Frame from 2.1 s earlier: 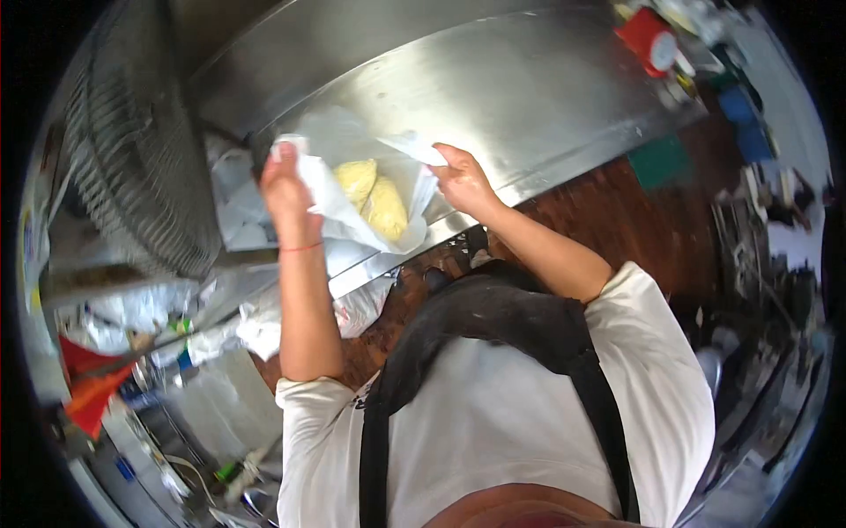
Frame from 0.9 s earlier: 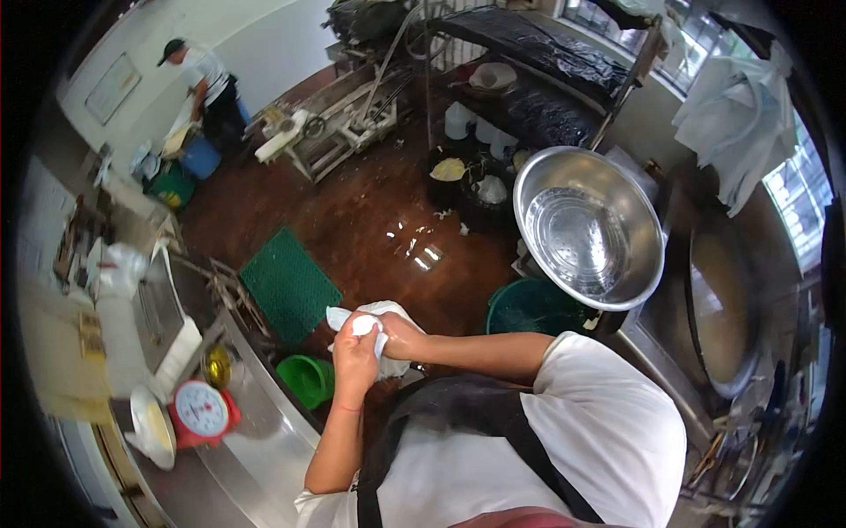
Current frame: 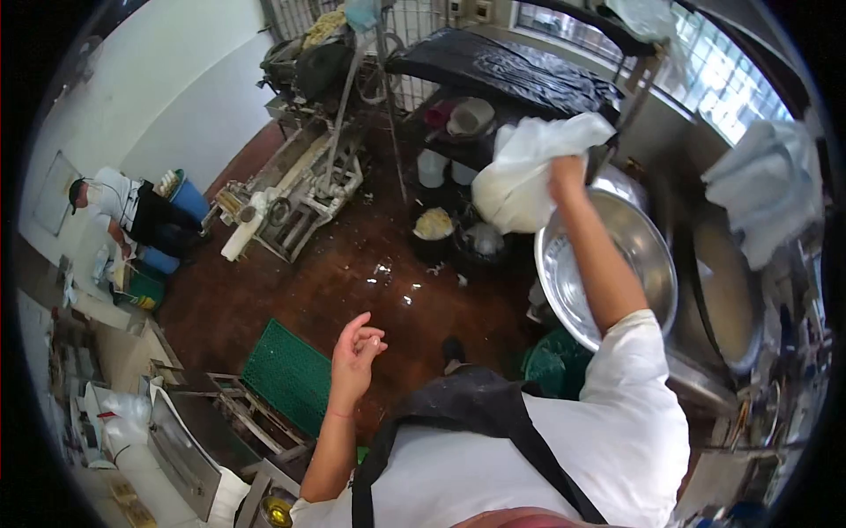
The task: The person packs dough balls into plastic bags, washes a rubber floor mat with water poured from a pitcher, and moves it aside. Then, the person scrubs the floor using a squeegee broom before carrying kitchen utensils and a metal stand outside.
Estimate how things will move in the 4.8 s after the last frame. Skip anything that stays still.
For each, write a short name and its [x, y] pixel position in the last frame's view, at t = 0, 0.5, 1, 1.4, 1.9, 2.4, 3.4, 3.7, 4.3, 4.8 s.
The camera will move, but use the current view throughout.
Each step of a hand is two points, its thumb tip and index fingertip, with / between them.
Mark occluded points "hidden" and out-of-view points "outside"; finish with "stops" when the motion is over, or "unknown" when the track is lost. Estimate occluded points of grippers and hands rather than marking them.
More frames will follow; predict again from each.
white plastic bag of yellow dough: [522, 178] [565, 93] [569, 91] [578, 87] [578, 87] [578, 87] hidden hidden hidden hidden
metal bowl with white scoop and pink cup: [467, 120] [467, 120] [467, 120] [467, 120] [466, 120] [459, 143] [252, 503] outside outside outside
left hand: [378, 339]/[370, 316] [381, 238]/[376, 229] [402, 212]/[396, 206] [402, 238]/[395, 236] [397, 255]/[390, 255] [393, 261]/[387, 258] [322, 510]/[320, 511] outside outside [322, 443]/[324, 440]
right hand: [553, 142]/[554, 131] [567, 74]/[575, 67] [538, 100]/[539, 84] [474, 141]/[478, 144] [470, 135]/[467, 140] [482, 166]/[482, 168] [282, 466]/[277, 467] outside [280, 438]/[284, 444] [315, 364]/[317, 362]

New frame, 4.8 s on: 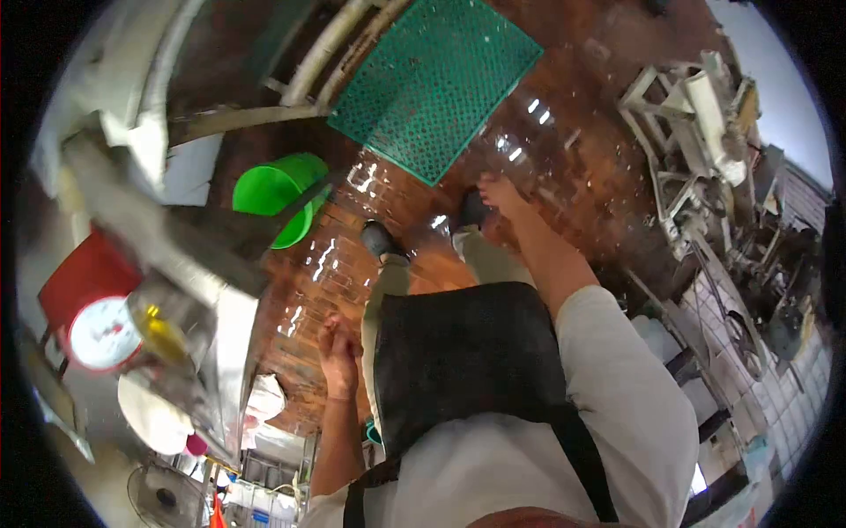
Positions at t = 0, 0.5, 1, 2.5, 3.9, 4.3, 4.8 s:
green perforated rubber mat: [436, 82] [436, 82] [417, 126] [536, 174] [454, 379] [457, 368] [462, 365]
left hand: [340, 331]/[345, 328] [381, 284]/[380, 279] [378, 275]/[376, 271] [416, 323]/[415, 308] [471, 383]/[471, 377] [477, 368]/[484, 366] [478, 369]/[484, 369]
right hand: [476, 183]/[477, 178] [459, 158]/[462, 158] [445, 150]/[452, 145] [566, 210]/[574, 204] [441, 428]/[443, 422] [450, 430]/[454, 423] [454, 431]/[457, 425]

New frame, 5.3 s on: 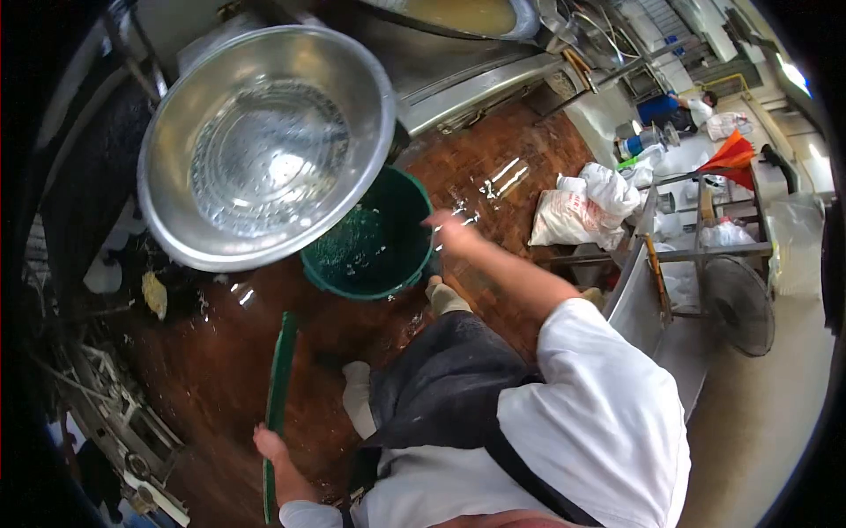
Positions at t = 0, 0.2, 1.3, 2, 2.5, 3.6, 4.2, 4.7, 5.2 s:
green perforated rubber mat: [278, 403] [283, 385] [320, 370] [306, 372] [266, 378] [290, 410] [272, 380] [282, 391] [306, 465]
steel saucepan with long handle: [555, 26] [555, 26] [562, 31] [556, 46] [274, 336] [216, 419] [200, 180] [237, 202] [231, 274]
left hand: [263, 429]/[263, 425] [266, 429]/[266, 427] [310, 430]/[298, 431] [301, 427]/[301, 427] [271, 416]/[270, 409] [274, 404]/[270, 402] [285, 407]/[279, 409] [286, 409]/[283, 405] [291, 466]/[289, 462]
right hand: [434, 236]/[426, 222] [549, 124]/[554, 115] [566, 59]/[566, 61] [583, 84]/[578, 83] [413, 338]/[374, 302] [260, 371]/[252, 372] [269, 204]/[261, 176] [287, 197]/[267, 182] [295, 438]/[276, 442]

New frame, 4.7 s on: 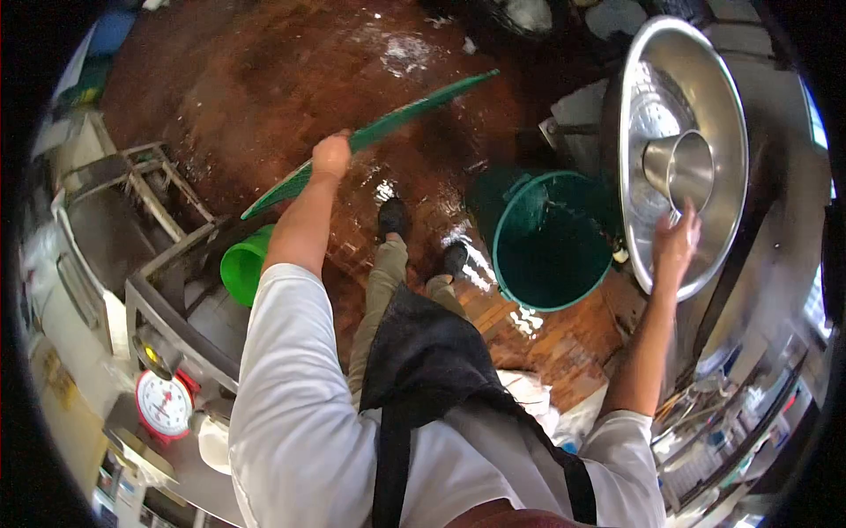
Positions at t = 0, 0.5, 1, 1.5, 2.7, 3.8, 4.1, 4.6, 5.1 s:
green perforated rubber mat: [368, 136] [285, 200] [239, 138] [213, 71] hidden hidden hidden hidden hidden
steel saucepan with long handle: [679, 169] [683, 201] [683, 201] hidden hidden hidden hidden hidden hidden
left hand: [342, 142]/[345, 137] [285, 181]/[290, 175] [126, 214]/[105, 201] [71, 230]/[69, 228] unknown
right hand: [663, 219]/[682, 203] [335, 183]/[322, 147] [291, 117]/[291, 93] [244, 41]/[245, 23] unknown

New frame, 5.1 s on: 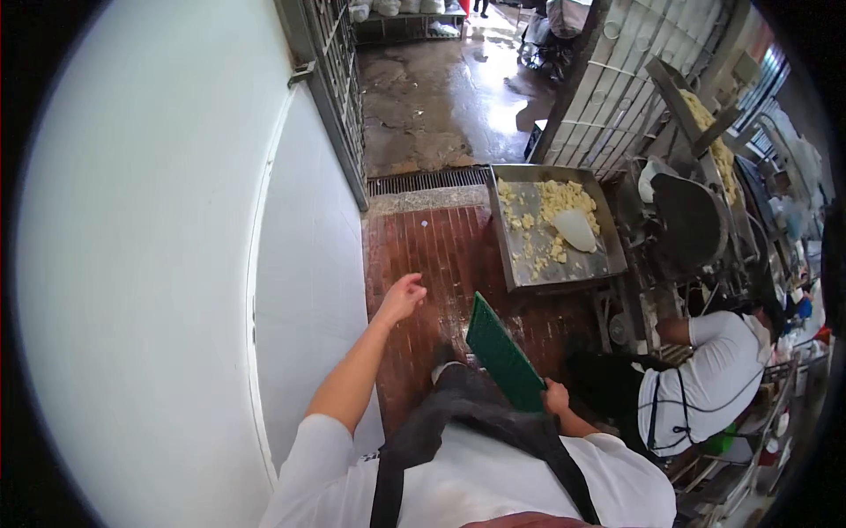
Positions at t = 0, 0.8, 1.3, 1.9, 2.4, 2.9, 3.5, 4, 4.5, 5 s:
green perforated rubber mat: [502, 354] [454, 168] [459, 123] [465, 116] [467, 97] [466, 104] [459, 150] [446, 222] [439, 356] [486, 438]
left hand: [423, 291]/[419, 277] [390, 122]/[388, 123] [394, 77]/[392, 80] [381, 94]/[380, 98] [395, 85]/[395, 87] [404, 95]/[403, 94] [450, 78]/[447, 81] [477, 112]/[474, 114] [485, 168]/[481, 170] [596, 339]/[593, 338]
right hand: [542, 393]/[545, 383] [479, 191]/[483, 187] [474, 143]/[474, 139] [472, 121]/[473, 121] [466, 97]/[470, 98] [462, 104]/[467, 105] [454, 155]/[458, 156] [439, 226]/[440, 231] [430, 362]/[428, 364] [468, 449]/[469, 449]

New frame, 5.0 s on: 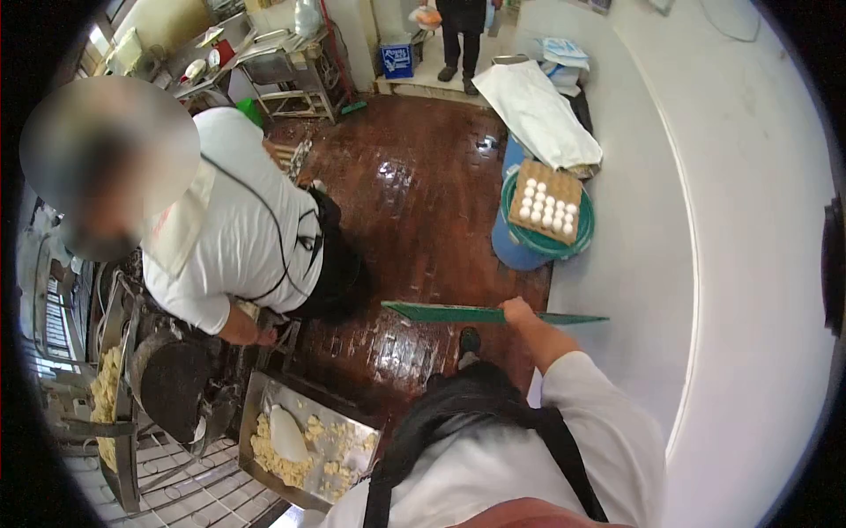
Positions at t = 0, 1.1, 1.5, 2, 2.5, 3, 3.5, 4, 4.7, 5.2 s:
green perforated rubber mat: [482, 314] [339, 76] [336, 65] [354, 44] [404, 26] [446, 6] [436, 4] [389, 13] [384, 14] [387, 22]
left hand: [335, 359]/[337, 359] [260, 216]/[257, 221] [275, 193]/[272, 198] [289, 135]/[287, 141] [317, 81]/[320, 84] [336, 51]/[338, 55] [359, 31]/[357, 35] [362, 31]/[361, 34] [372, 42]/[370, 47] [374, 55]/[373, 59]
right hand: [506, 312]/[502, 310] [366, 72]/[362, 71] [342, 55]/[334, 59] [361, 39]/[355, 43] [412, 21]/[406, 24] outside/[454, 0] [441, 0]/[438, 3] [405, 10]/[403, 11] [366, 8]/[364, 8] [401, 19]/[403, 18]

